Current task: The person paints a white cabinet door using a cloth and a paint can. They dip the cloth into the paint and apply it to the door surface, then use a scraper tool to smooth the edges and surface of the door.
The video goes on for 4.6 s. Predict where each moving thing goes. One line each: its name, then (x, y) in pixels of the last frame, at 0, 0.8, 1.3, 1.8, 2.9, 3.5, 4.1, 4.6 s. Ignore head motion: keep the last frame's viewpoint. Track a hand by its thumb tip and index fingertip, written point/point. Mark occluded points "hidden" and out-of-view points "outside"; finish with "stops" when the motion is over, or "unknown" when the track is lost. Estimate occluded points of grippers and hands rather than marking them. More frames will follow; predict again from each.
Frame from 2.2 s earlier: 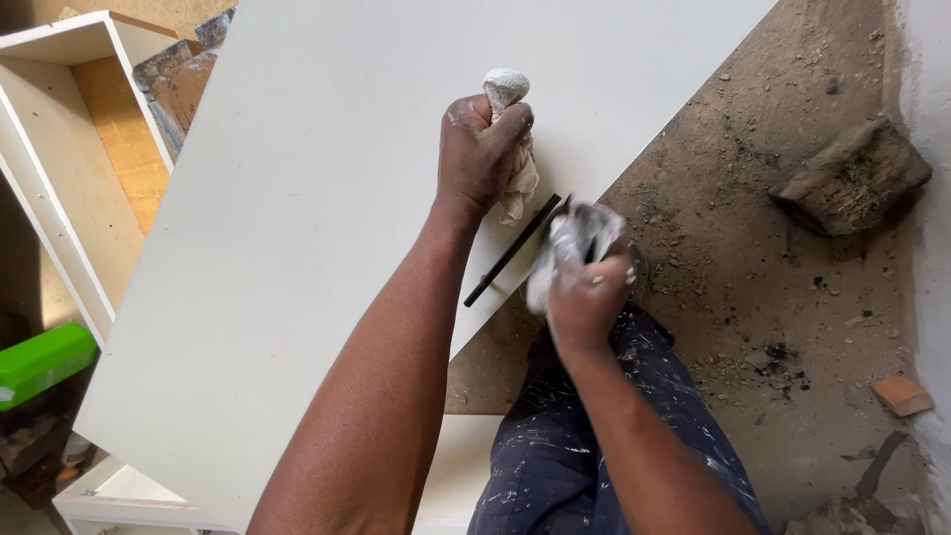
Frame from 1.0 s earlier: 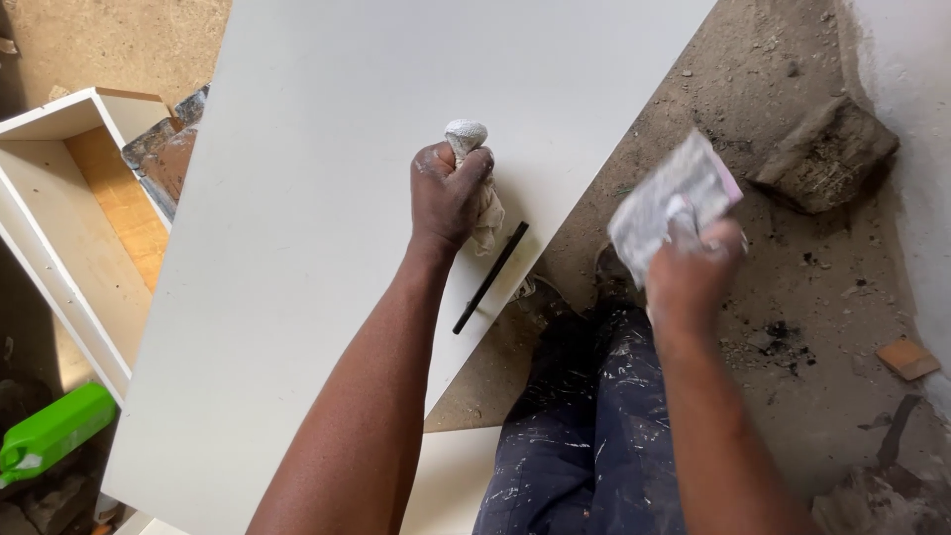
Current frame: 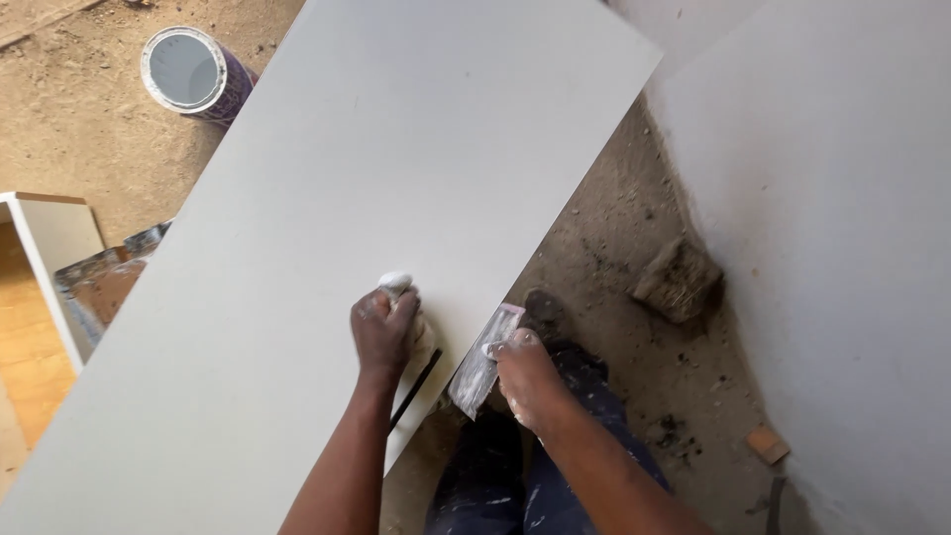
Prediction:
paint-soaked white cloth: (404, 309) (411, 318) (381, 314) (373, 510) (282, 485) (298, 489) outside outside
worn gray sandpaper sheet: (486, 358) (664, 93) (483, 380) (374, 476) (426, 460) outside outside outside
left hand: (412, 297)/(394, 328) (408, 295)/(400, 328) (381, 286)/(390, 309) (372, 496)/(370, 484) (419, 461)/(440, 433) outside outside outside
right hand: (490, 353)/(495, 351) (658, 115)/(662, 105) (487, 379)/(490, 376) (397, 514)/(388, 503) (273, 497)/(275, 489) (300, 498)/(297, 493) outside/(287, 534) outside

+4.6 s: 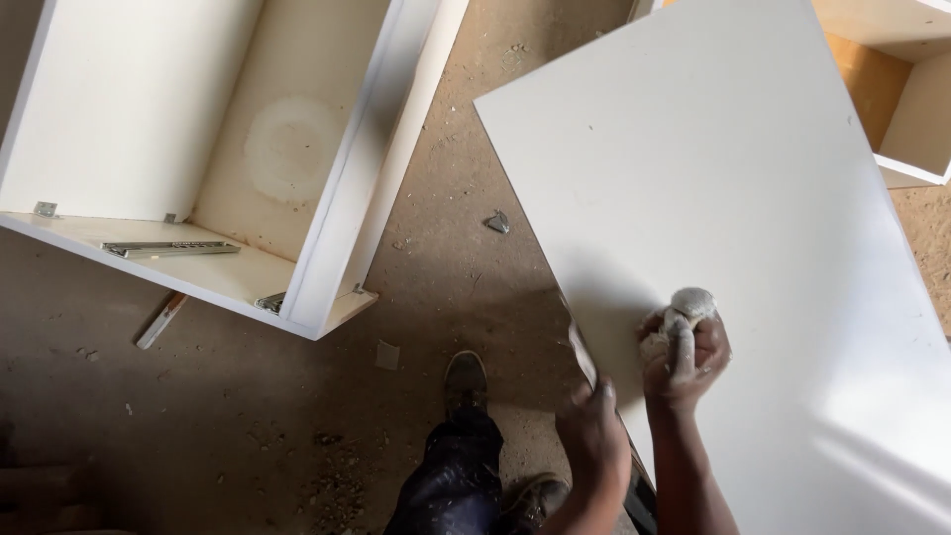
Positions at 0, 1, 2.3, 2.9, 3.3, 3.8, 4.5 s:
paint-soaked white cloth: (676, 322) (582, 83) (760, 9) outside (820, 3) stops
worn gray sandpaper sheet: (582, 357) (521, 222) (539, 45) (549, 43) outside outside (555, 44)
left hand: (605, 380)/(615, 406) (548, 254)/(564, 273) (508, 71)/(509, 89) (520, 65)/(504, 74) outside outside/(649, 17) (538, 60)/(522, 93)
right hand: (680, 316)/(671, 322) (581, 76)/(581, 105) (762, 11)/(751, 12) outside/(852, 13) outside/(812, 11) outside/(806, 20) (833, 6)/(816, 22)

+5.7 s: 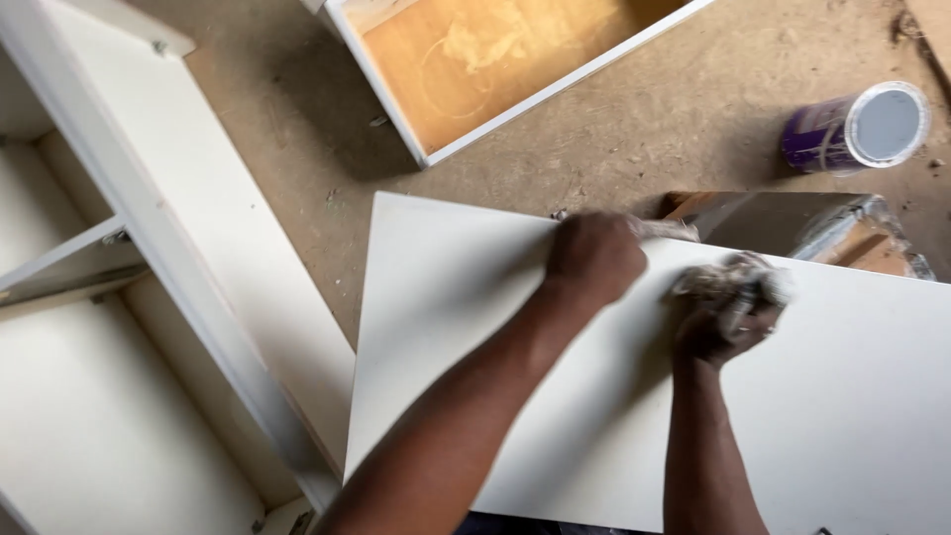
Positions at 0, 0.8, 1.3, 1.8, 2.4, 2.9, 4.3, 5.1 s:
paint-soaked white cloth: (731, 285) (800, 294) outside outside outside outside outside outside
worn gray sandpaper sheet: (654, 229) (741, 241) (850, 258) (828, 250) (898, 259) (930, 266) outside outside
left hand: (631, 233)/(628, 244) (768, 264)/(768, 270) (812, 264)/(805, 266) (814, 260)/(796, 265) (881, 289)/(891, 276) (923, 281)/(912, 279) outside outside
right hand: (749, 273)/(741, 266) (802, 285)/(789, 281) outside outside outside outside/(949, 325) outside outside

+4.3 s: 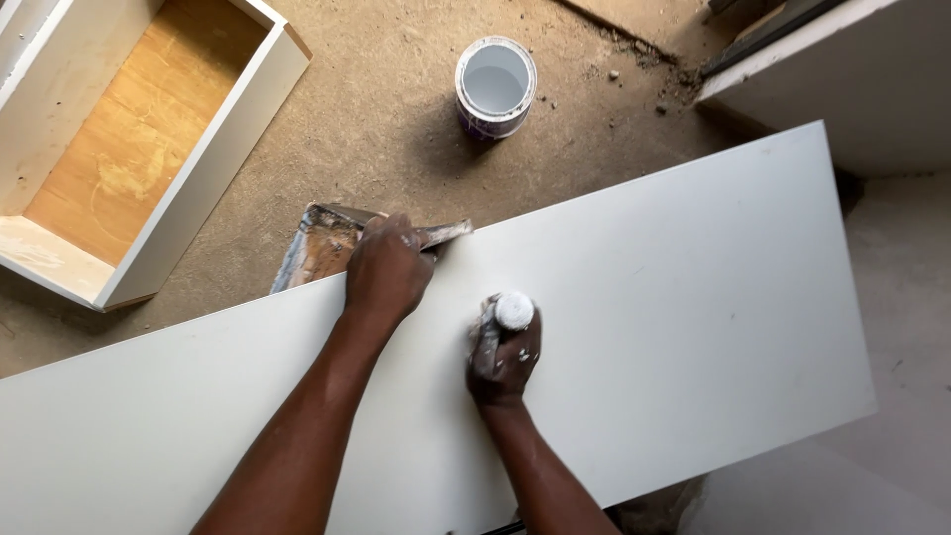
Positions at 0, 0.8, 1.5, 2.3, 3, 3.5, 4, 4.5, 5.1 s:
paint-soaked white cloth: (505, 314) (696, 242) (738, 246) (693, 271) (694, 273) (827, 283) (890, 289) (890, 287) outside
worn gray sandpaper sheet: (428, 235) (534, 213) (611, 178) (590, 202) (772, 170) (743, 173) (798, 185) (737, 180) (865, 280)
left hand: (417, 253)/(414, 245) (573, 213)/(561, 207) (658, 169)/(643, 177) (625, 194)/(611, 206) (794, 172)/(790, 179) (771, 181)/(775, 183) (838, 167)/(845, 171) (790, 182)/(797, 184) outside/(937, 249)
right hand: (494, 305)/(497, 304) (729, 232)/(700, 230) (755, 224)/(720, 231) (705, 270)/(676, 270) (690, 273)/(665, 266) (845, 275)/(806, 265) (899, 272)/(874, 280) (900, 275)/(876, 271) outside

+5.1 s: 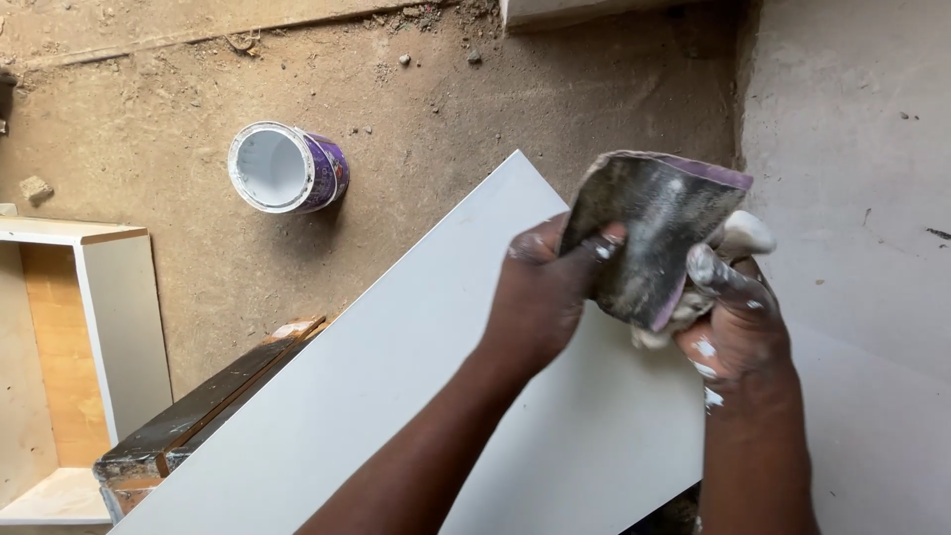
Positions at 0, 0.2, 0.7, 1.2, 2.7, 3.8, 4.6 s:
paint-soaked white cloth: (704, 279) (771, 293) (689, 296) (684, 309) outside outside hidden
worn gray sandpaper sheet: (651, 235) (719, 253) (640, 274) (655, 281) outside stops
left hand: (618, 232)/(605, 246) (653, 255)/(623, 237) (540, 207)/(511, 158) (444, 258)/(411, 248) outside outside unknown
right hand: (688, 252)/(675, 228) (754, 271)/(747, 224) (688, 324)/(671, 301) (681, 331)/(676, 335) outside outside unknown

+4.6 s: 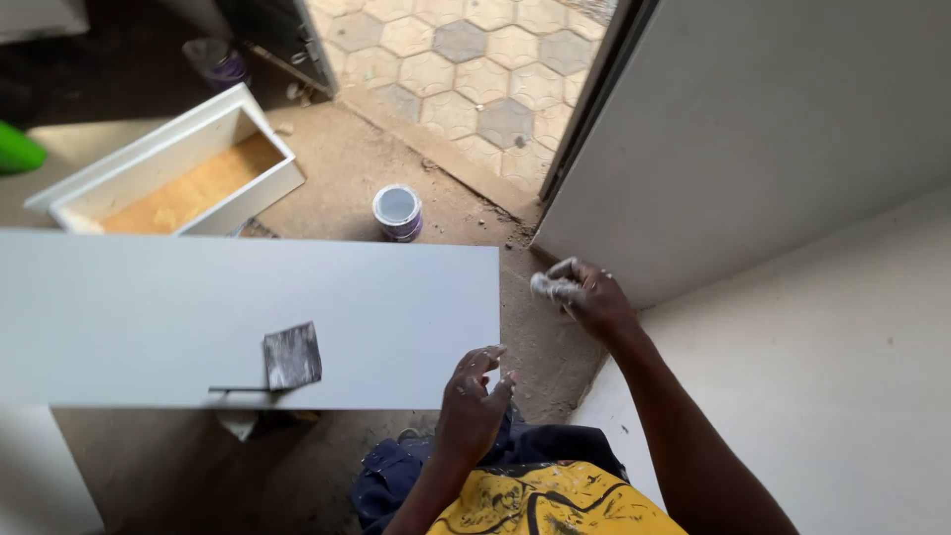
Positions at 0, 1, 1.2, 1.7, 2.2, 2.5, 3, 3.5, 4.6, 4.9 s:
paint-soaked white cloth: (550, 288) (567, 213) (591, 186) (530, 172) (454, 103) (396, 76) (358, 37) (359, 89) (330, 182) (271, 170)
open purple can of white paint: (397, 213) (397, 213) (397, 213) (397, 213) (397, 213) (397, 213) (397, 213) (397, 213) (327, 208) (273, 198)
left hand: (508, 374)/(503, 350) (490, 282)/(484, 277) (534, 238)/(508, 234) (491, 202)/(465, 211) (439, 154)/(420, 162) (407, 124)/(390, 143) (369, 67)/(364, 91) (359, 113)/(359, 133) (324, 206)/(320, 225) (271, 200)/(263, 219)
right hand: (540, 292)/(547, 294) (571, 209)/(560, 209) (592, 181)/(579, 181) (541, 168)/(524, 168) (458, 94)/(450, 98) (397, 68)/(387, 73) (367, 35)/(354, 32) (354, 91)/(360, 96) (329, 183)/(335, 186) (272, 173)/(280, 175)

